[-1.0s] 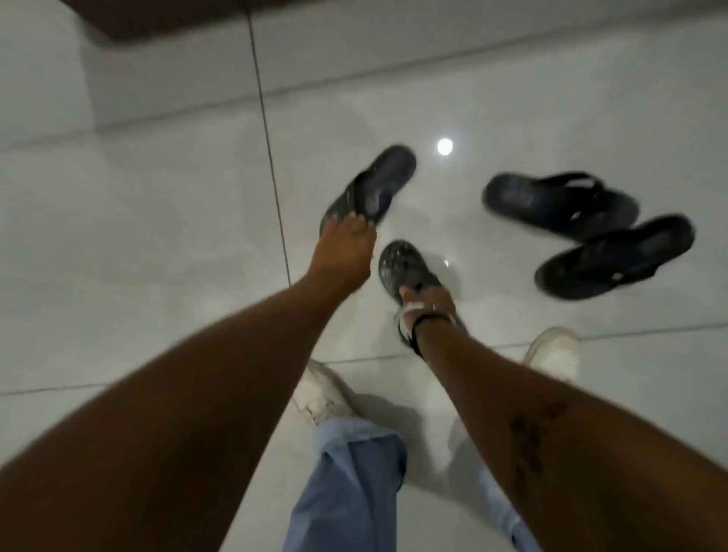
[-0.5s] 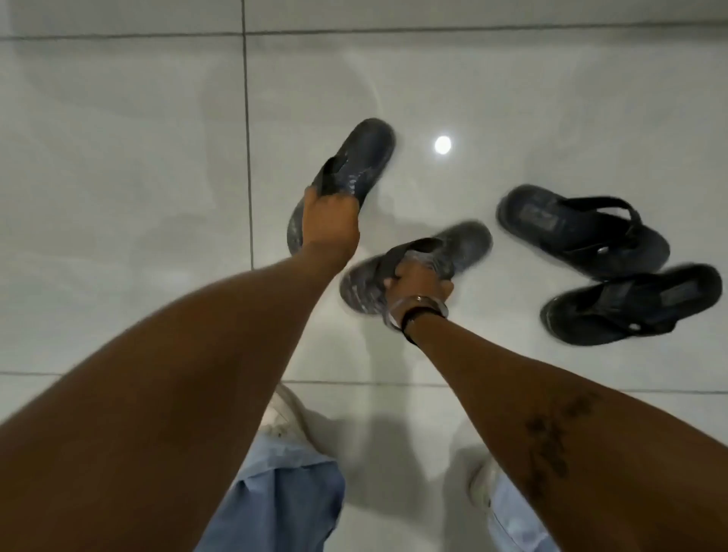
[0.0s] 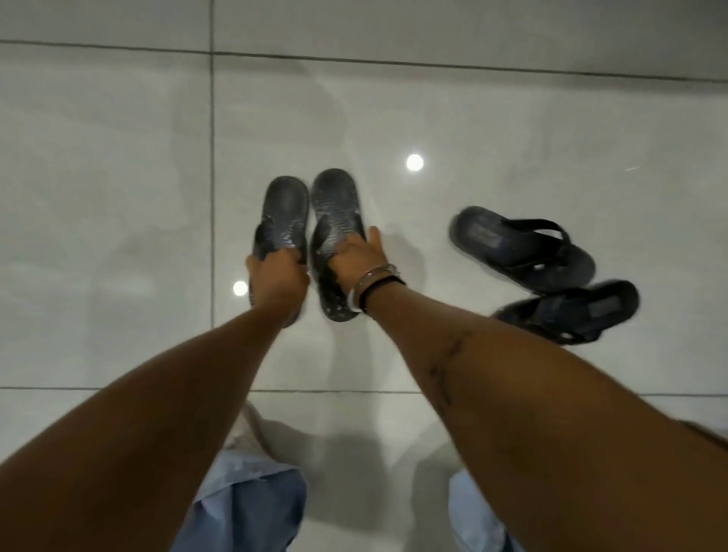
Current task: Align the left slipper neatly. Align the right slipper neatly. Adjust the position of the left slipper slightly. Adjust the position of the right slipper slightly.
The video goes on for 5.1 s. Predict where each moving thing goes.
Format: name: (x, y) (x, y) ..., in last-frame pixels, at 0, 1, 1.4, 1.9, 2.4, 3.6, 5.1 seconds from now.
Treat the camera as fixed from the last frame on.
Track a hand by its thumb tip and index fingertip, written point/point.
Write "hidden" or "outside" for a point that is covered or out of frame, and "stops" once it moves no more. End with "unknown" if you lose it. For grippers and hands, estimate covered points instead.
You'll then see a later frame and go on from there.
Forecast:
worn dark flip-flop with white scuffs: (281, 242) (277, 253) (277, 253) (277, 253) (274, 239) (171, 121) (227, 131)
worn dark flip-flop with white scuffs: (339, 242) (335, 245) (335, 245) (335, 245) (336, 246) (238, 135) (272, 132)
black flip-flop with grey label: (522, 250) (511, 245) (514, 268) (516, 258) (516, 258) (516, 258) (521, 159)
black flip-flop with grey label: (569, 314) (608, 323) (589, 271) (579, 263) (579, 263) (579, 263) (579, 157)
left hand: (299, 266)/(298, 268) (557, 252)/(545, 257) (548, 301)/(539, 301) (391, 243)/(370, 235) (312, 253)/(305, 251) (204, 121)/(183, 119) (460, 222)/(447, 196)
right hand: (340, 272)/(336, 262) (573, 320)/(570, 317) (576, 301)/(565, 297) (460, 274)/(464, 244) (363, 259)/(397, 223) (363, 258)/(385, 196) (555, 157)/(559, 161)

